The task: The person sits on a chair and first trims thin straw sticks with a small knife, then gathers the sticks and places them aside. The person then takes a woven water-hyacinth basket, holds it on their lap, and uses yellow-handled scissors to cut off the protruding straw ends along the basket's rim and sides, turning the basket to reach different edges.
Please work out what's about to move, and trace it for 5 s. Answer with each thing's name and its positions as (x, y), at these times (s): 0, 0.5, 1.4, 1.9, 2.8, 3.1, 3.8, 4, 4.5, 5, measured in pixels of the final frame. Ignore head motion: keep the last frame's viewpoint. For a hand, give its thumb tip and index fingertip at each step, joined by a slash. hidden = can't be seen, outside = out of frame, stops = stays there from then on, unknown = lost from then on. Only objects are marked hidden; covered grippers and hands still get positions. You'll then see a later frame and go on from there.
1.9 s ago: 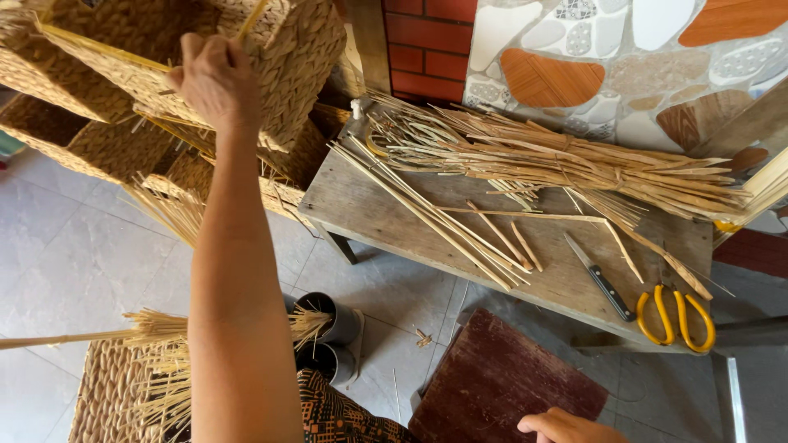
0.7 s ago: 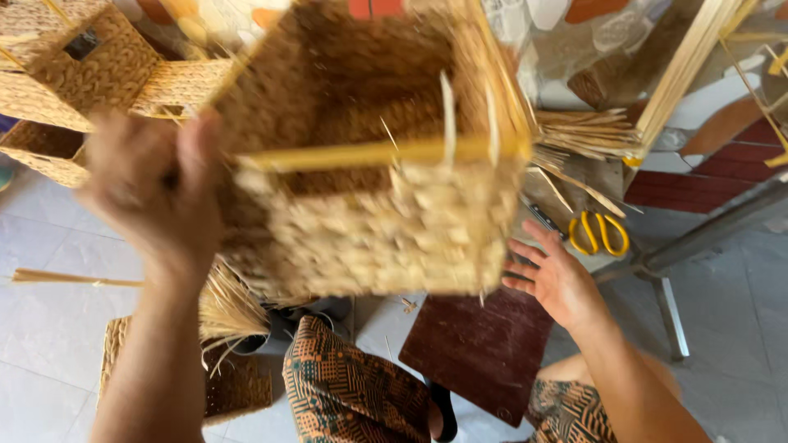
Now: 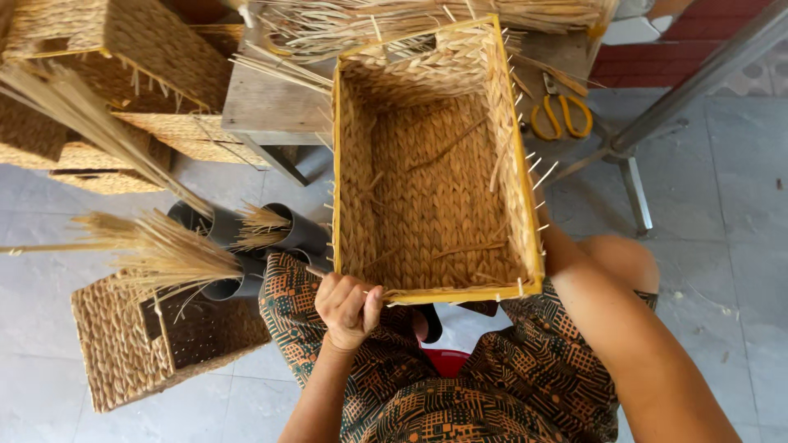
woven water-hyacinth basket with yellow rim: (433, 166) (428, 181) (436, 180) (434, 198) (461, 295) (454, 319) (440, 290) (435, 288) (440, 293) (443, 301)
yellow-handled scissors: (558, 106) (558, 106) (550, 103) (559, 134) (698, 433) outside (566, 403) (569, 405) (570, 389) (560, 394)
left hand: (380, 281)/(370, 297) (398, 305)/(388, 291) (363, 270)/(349, 251) (365, 298)/(344, 277) (354, 336)/(363, 322) (353, 310)/(371, 311) (358, 253)/(373, 253) (354, 264)/(362, 257) (353, 264)/(358, 262) (365, 279)/(363, 264)
right hand: (488, 168)/(473, 162) (529, 110)/(532, 99) (548, 117)/(566, 82) (553, 138)/(551, 132) outside/(687, 413) outside/(654, 442) (560, 418)/(575, 377) (555, 419)/(567, 380) (556, 404)/(561, 362) (550, 412)/(555, 369)

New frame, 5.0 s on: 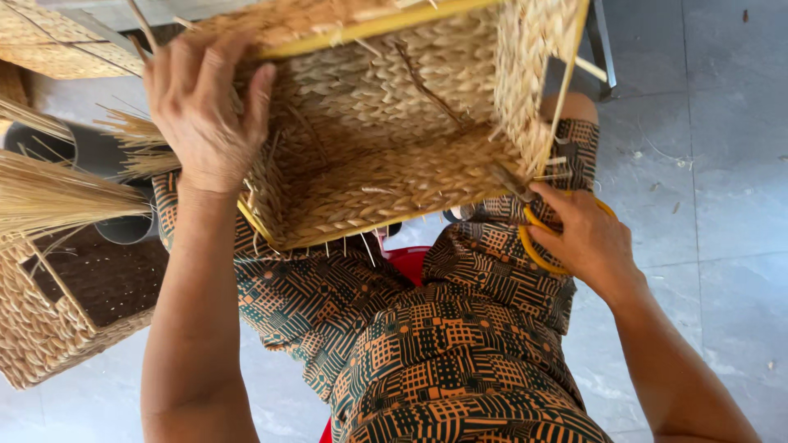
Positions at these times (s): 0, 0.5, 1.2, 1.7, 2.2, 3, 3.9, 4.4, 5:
woven water-hyacinth basket with yellow rim: (388, 111) (359, 106) (357, 101) (360, 113) (357, 114) (357, 94) stops
yellow-handled scissors: (542, 212) (532, 209) (525, 204) (514, 212) (518, 210) (522, 211) (493, 213) (484, 206) (445, 201)
left hand: (259, 70)/(242, 33) (425, 153)/(425, 146) (469, 169)/(466, 163) (471, 167)/(469, 157) (474, 169)/(469, 163) (397, 142)/(405, 137) (436, 150)/(436, 147) (380, 180)/(377, 172) (391, 168)/(382, 162)
right hand: (532, 234)/(534, 187) (526, 230)/(527, 188) (523, 222)/(523, 185) (505, 232)/(510, 193) (509, 231)/(512, 190) (521, 234)/(523, 192) (493, 231)/(491, 194) (483, 231)/(480, 180) (447, 218)/(443, 180)

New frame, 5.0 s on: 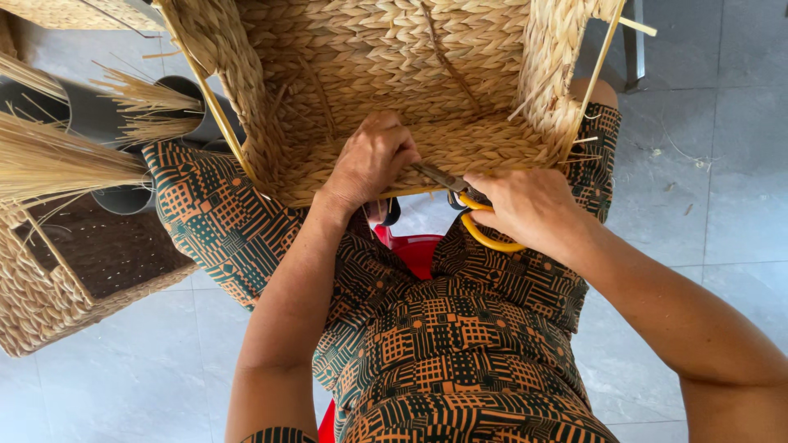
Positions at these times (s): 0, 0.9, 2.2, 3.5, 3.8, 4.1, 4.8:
woven water-hyacinth basket with yellow rim: (388, 74) (392, 85) (404, 118) (381, 83) (372, 85) (369, 81) (399, 78)
yellow-handled scissors: (470, 199) (508, 201) (530, 174) (514, 159) (496, 154) (485, 146) (491, 152)
left hand: (415, 160)/(405, 153) (417, 170)/(430, 167) (443, 225)/(447, 187) (462, 102)/(452, 96) (470, 90)/(452, 96) (471, 94)/(462, 91) (455, 90)/(450, 87)
right hand: (472, 218)/(469, 176) (503, 217)/(508, 175) (517, 175)/(531, 139) (503, 189)/(514, 144) (482, 176)/(497, 140) (473, 166)/(492, 139) (484, 168)/(495, 133)

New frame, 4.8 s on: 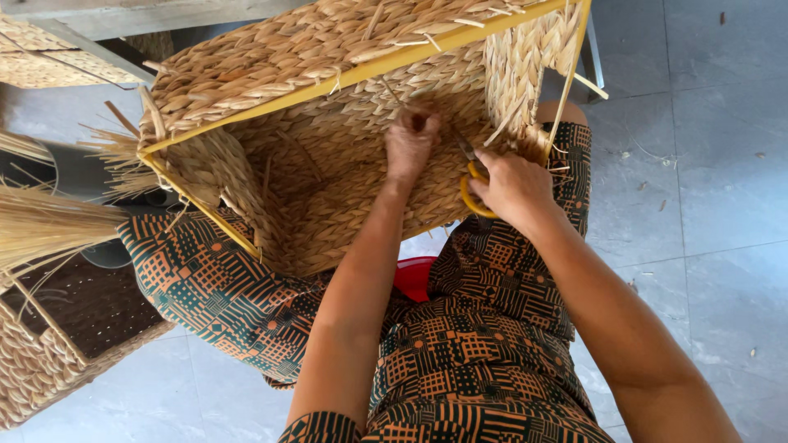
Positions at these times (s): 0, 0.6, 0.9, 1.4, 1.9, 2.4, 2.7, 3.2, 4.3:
yellow-handled scissors: (475, 170) (493, 200) (469, 196) (500, 193) (506, 182) (506, 209) (512, 207) (464, 189) (429, 149)
left hand: (434, 115)/(430, 113) (442, 152)/(434, 151) (441, 155)/(437, 153) (414, 132)/(417, 144) (435, 148)/(425, 145) (408, 141)/(406, 143) (347, 150)/(328, 160) (374, 161)/(361, 156) (373, 155)/(359, 155)
right hand: (471, 186)/(478, 152) (495, 222)/(494, 180) (473, 216)/(473, 179) (498, 203)/(501, 171) (507, 190)/(507, 161) (508, 225)/(508, 190) (511, 226)/(508, 190) (465, 204)/(459, 171) (437, 162)/(413, 147)

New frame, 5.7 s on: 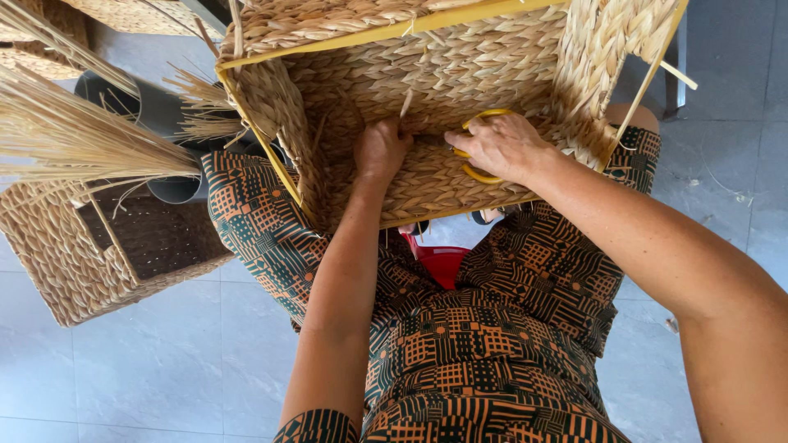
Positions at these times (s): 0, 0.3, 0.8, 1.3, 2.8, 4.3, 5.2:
yellow-handled scissors: (465, 139) (500, 146) (487, 143) (477, 139) (446, 171) (449, 182) (409, 190)
left hand: (411, 138)/(399, 133) (405, 130)/(393, 133) (415, 136)/(404, 136) (415, 137)/(410, 132) (387, 146)/(374, 149) (370, 172)/(361, 155) (367, 157)/(364, 148)
right hand: (470, 146)/(447, 137) (498, 165)/(488, 129) (485, 163)/(469, 133) (479, 158)/(462, 131) (453, 191)/(445, 163) (450, 202)/(447, 171) (412, 205)/(402, 179)

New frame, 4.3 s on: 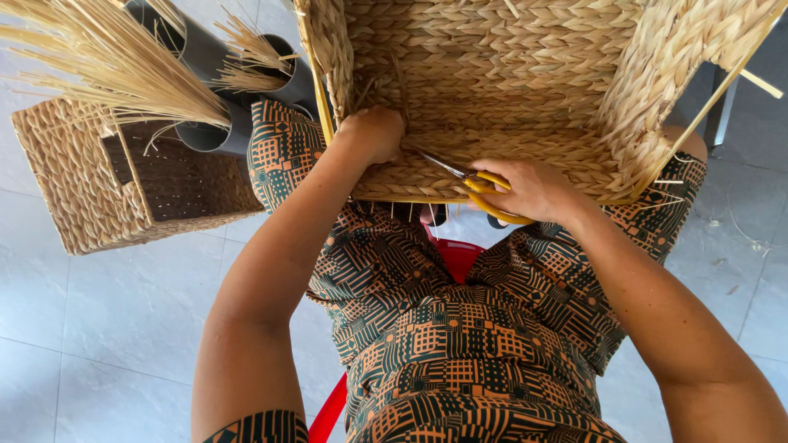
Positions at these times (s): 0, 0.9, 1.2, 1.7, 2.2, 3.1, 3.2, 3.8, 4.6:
woven water-hyacinth basket with yellow rim: (505, 74) (505, 74) (505, 74) (505, 74) (505, 74) (505, 74) (505, 74) (509, 104) (498, 89)
yellow-handled scissors: (474, 182) (433, 182) (442, 171) (436, 163) (449, 164) (490, 140) (491, 142) (477, 181) (449, 178)
left hand: (393, 158)/(386, 138) (393, 142)/(391, 133) (386, 122)/(384, 117) (388, 126)/(386, 123) (386, 124)/(385, 121) (400, 94)/(386, 91) (400, 102)/(387, 100) (399, 157)/(409, 141) (404, 145)/(400, 141)
right hand: (472, 203)/(474, 170) (433, 199)/(426, 171) (443, 192)/(443, 162) (425, 185)/(434, 160) (445, 185)/(450, 153) (474, 151)/(482, 136) (479, 156)/(487, 138) (475, 188)/(481, 164) (446, 199)/(446, 168)

